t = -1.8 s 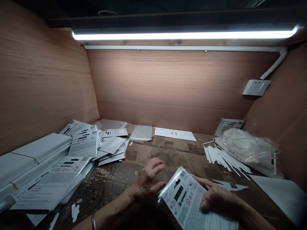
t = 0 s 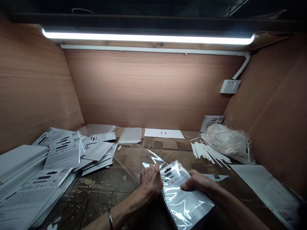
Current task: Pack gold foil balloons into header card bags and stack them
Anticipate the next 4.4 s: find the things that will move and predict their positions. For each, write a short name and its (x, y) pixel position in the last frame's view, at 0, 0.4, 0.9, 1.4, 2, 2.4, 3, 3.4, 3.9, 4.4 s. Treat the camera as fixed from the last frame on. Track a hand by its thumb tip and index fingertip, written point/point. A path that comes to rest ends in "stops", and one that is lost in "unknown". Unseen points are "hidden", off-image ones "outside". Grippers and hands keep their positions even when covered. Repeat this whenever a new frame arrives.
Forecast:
stack of header card packets in a clear plastic bag: (182, 194) (180, 191) (173, 190) (170, 192) (163, 188) (166, 187) (157, 174) (152, 183) (152, 188) (151, 183)
right hand: (185, 188)/(180, 182) (183, 186)/(179, 182) (175, 187)/(168, 179) (169, 186)/(162, 175) (171, 188)/(158, 168) (175, 185)/(163, 168) (163, 175)/(165, 162) (174, 179)/(170, 156) (162, 201)/(158, 184) (161, 191)/(155, 186)

